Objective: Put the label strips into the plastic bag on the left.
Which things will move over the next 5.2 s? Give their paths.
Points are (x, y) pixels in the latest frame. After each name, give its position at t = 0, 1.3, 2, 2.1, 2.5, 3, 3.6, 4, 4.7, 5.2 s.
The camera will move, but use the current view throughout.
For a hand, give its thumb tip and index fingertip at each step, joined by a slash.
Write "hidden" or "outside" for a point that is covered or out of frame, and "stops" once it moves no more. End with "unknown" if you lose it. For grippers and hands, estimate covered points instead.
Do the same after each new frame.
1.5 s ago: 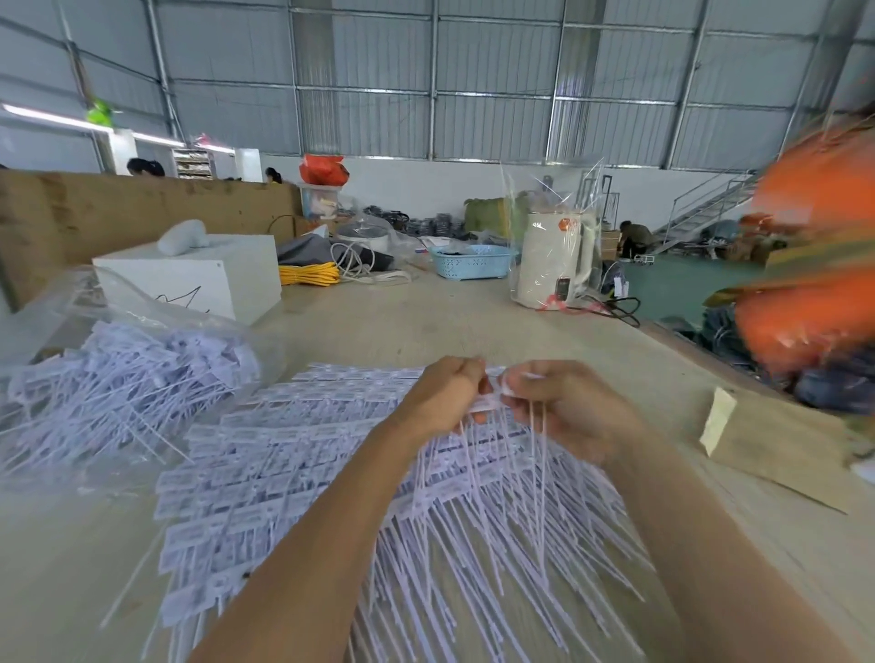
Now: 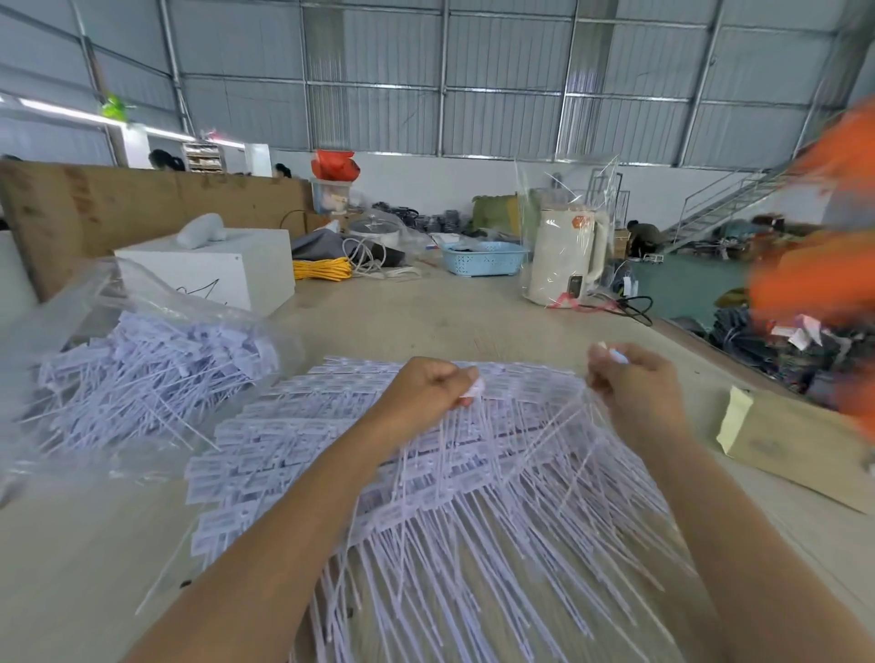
white label strip bunch: (468, 391) (483, 402) (456, 413) (452, 420) (460, 411) (460, 404) (474, 385) (549, 366) (515, 361) (334, 349)
left hand: (475, 369)/(458, 410) (471, 385)/(448, 412) (461, 366)/(456, 410) (445, 376)/(447, 424) (432, 410)/(447, 416) (449, 387)/(424, 419) (435, 389)/(436, 415) (431, 389)/(422, 414) (499, 389)/(487, 411) (298, 382)/(323, 362)
right hand: (587, 351)/(585, 352) (485, 400)/(483, 390) (550, 355)/(552, 360) (553, 355)/(553, 356) (453, 412)/(457, 412) (448, 413)/(450, 411) (476, 377)/(473, 373) (527, 361)/(526, 358) (504, 347)/(499, 341) (325, 349)/(317, 335)

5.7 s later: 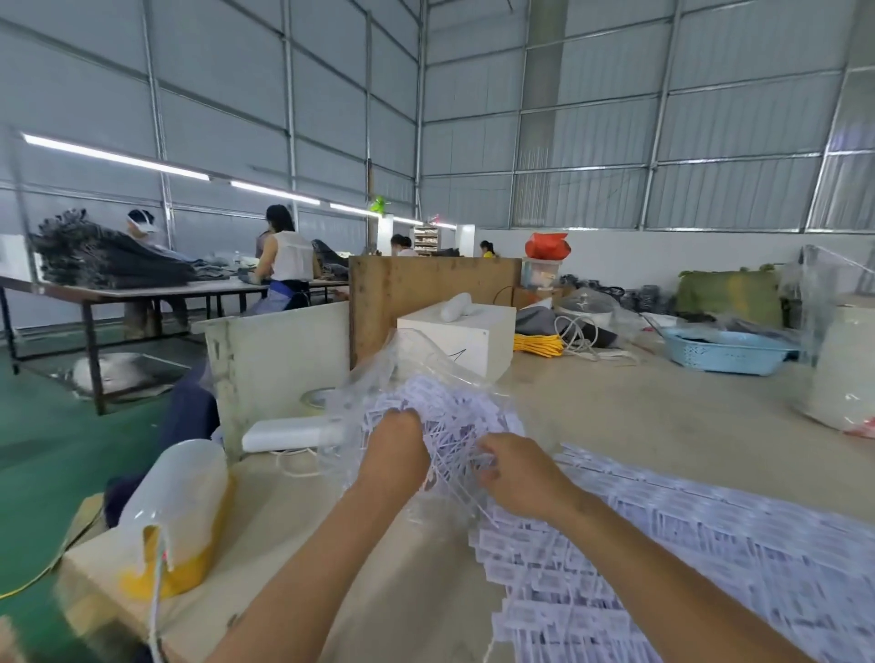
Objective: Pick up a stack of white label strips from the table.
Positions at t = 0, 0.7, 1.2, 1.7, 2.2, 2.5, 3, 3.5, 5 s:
white label strip bunch: hidden hidden (695, 567) (709, 575) (764, 522) (809, 533) (786, 551) (811, 549) (814, 569)
left hand: (403, 438)/(411, 425) (474, 460)/(468, 426) (666, 547)/(666, 519) (685, 545)/(688, 561) (743, 500)/(734, 505) (785, 507)/(770, 509) (767, 548)/(792, 533) (813, 542)/(789, 547) (804, 563)/(805, 535)
right hand: (480, 464)/(472, 442) (524, 472)/(535, 487) (798, 582)/(775, 569) outside outside outside (803, 546)/(820, 578) (825, 546)/(825, 566) (819, 563)/(823, 581)

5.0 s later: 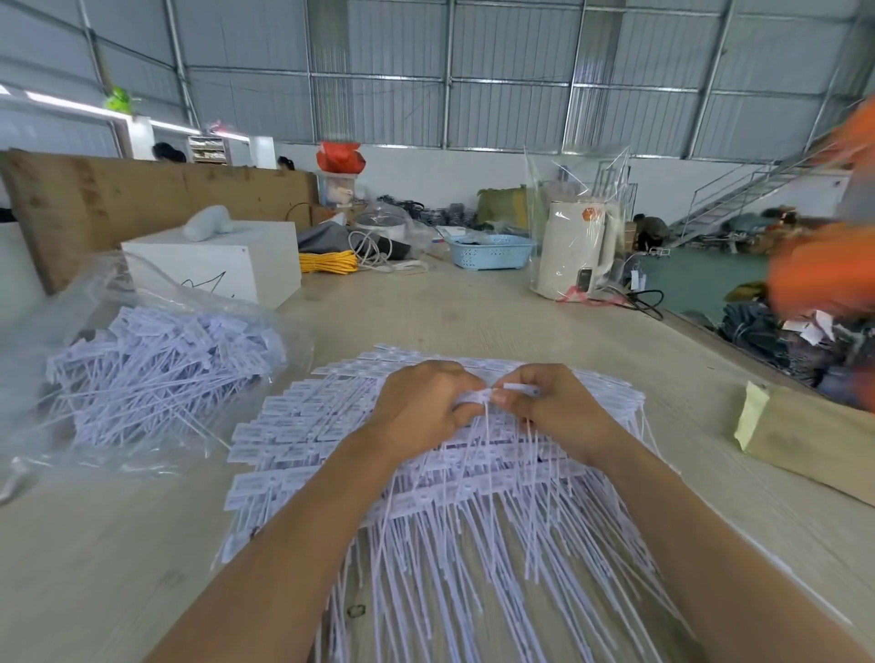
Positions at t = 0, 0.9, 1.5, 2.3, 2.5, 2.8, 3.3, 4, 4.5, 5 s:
white label strip bunch: (489, 396) (480, 399) (504, 385) (508, 401) (513, 386) (494, 393) (488, 404) (508, 388) (514, 393) (608, 349)
left hand: (482, 394)/(488, 374) (491, 406)/(483, 373) (474, 399)/(492, 366) (497, 414)/(492, 414) (509, 393)/(499, 404) (503, 399)/(496, 395) (503, 414)/(484, 349) (479, 402)/(489, 374) (495, 388)/(490, 395) (480, 360)/(491, 396)
right hand: (490, 391)/(494, 403) (538, 366)/(539, 365) (513, 379)/(519, 380) (505, 404)/(501, 404) (508, 383)/(506, 386) (606, 336)/(603, 332) (519, 384)/(524, 378) (501, 397)/(503, 393) (499, 399)/(504, 397) (587, 343)/(591, 341)

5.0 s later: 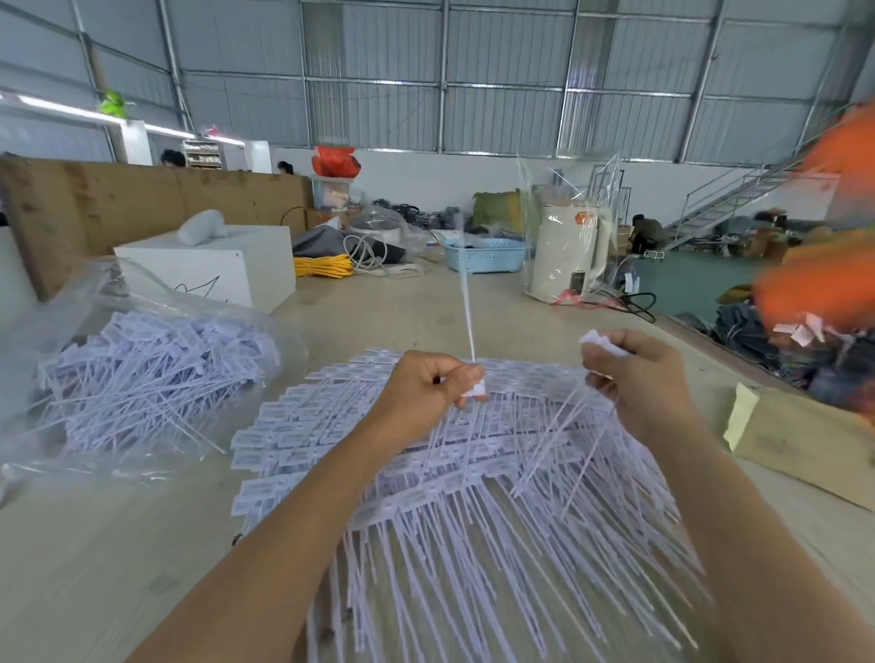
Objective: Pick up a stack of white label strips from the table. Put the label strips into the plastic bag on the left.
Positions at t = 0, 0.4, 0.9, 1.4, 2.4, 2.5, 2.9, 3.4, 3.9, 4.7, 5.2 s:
white label strip bunch: (599, 353) (616, 313) (524, 341) (586, 313) (533, 361) (514, 364) (493, 372) (368, 366) (137, 360) hidden hidden
left hand: (473, 364)/(483, 400) (467, 372)/(471, 346) (509, 322)/(514, 326) (541, 380)/(523, 337) (529, 399)/(534, 421) (520, 393)/(510, 410) (470, 397)/(468, 390) (337, 402)/(353, 386) (72, 389)/(87, 399) (67, 386)/(47, 376) (294, 355)/(300, 340)
right hand: (578, 346)/(582, 345) (602, 307)/(607, 295) (509, 344)/(518, 336) (573, 312)/(583, 282) (520, 337)/(516, 320) (499, 355)/(492, 339) (481, 357)/(485, 348) (354, 372)/(350, 335) (184, 359)/(201, 330) (200, 423)/(206, 399) (390, 390)/(383, 374)

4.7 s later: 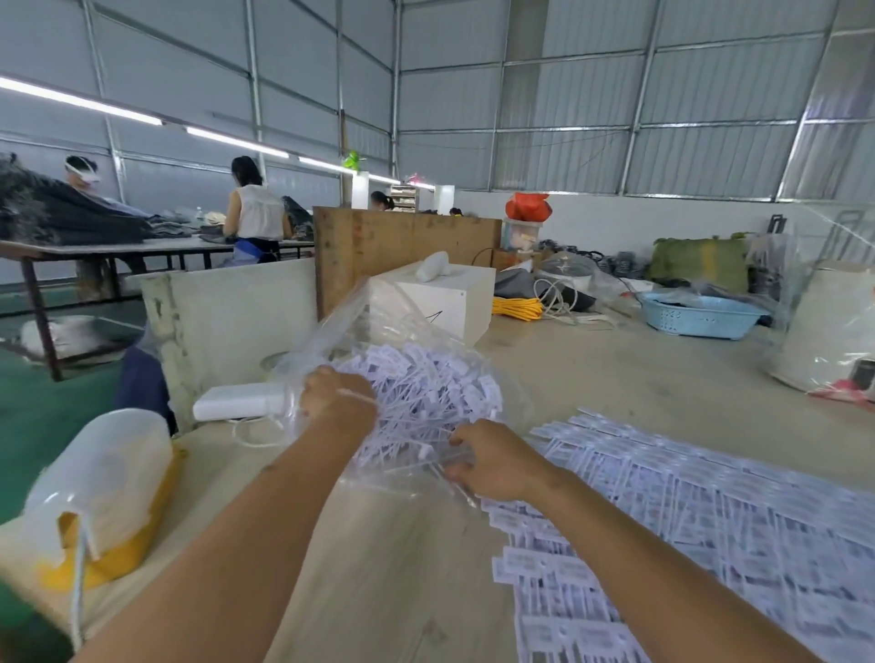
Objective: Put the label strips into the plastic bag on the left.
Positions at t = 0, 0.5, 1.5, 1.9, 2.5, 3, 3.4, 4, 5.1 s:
long white label strip: hidden hidden hidden hidden (774, 512) (774, 512) (765, 515) (769, 511) (757, 461)
left hand: (351, 396)/(337, 384) (550, 415)/(553, 399) unknown
right hand: (447, 459)/(447, 433) (658, 482)/(647, 459) outside/(870, 502) unknown

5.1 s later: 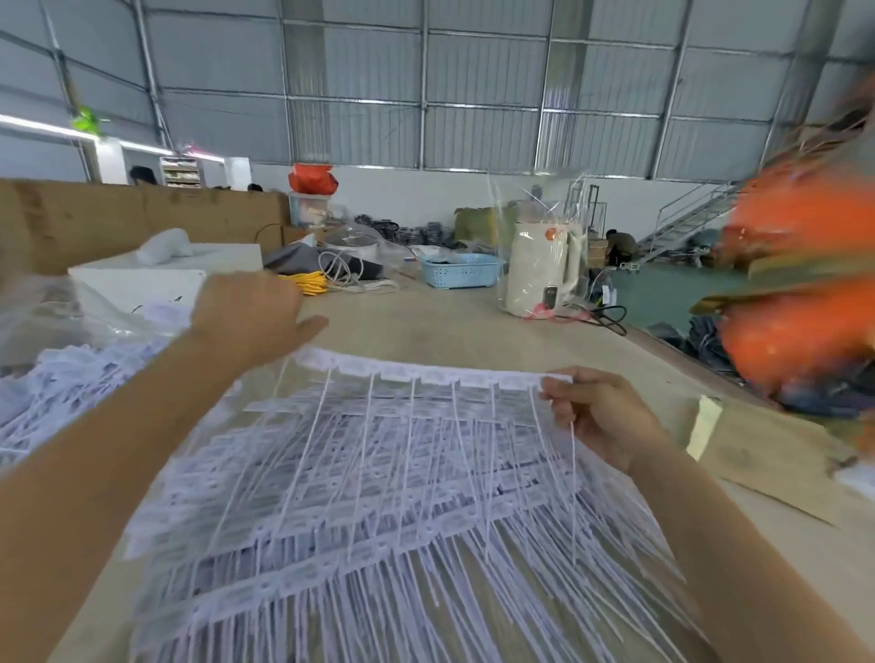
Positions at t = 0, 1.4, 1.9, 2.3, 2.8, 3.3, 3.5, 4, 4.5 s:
long white label strip: (403, 375) (479, 419) (477, 424) (485, 421) (491, 412) (489, 407) (492, 406) (476, 394) (477, 415)
left hand: (332, 309)/(279, 323) (518, 379)/(512, 413) (518, 381)/(503, 412) (484, 425)/(510, 413) (516, 415)/(497, 375) (499, 392)/(489, 420) (497, 383)/(488, 417) (485, 364)/(486, 402) (472, 368)/(485, 389)
right hand: (542, 391)/(539, 386) (524, 397)/(520, 402) (566, 388)/(567, 391) (556, 378)/(556, 379) (509, 398)/(510, 396) (511, 393)/(502, 394) (508, 398)/(505, 402) (617, 363)/(628, 355) (484, 400)/(491, 409)

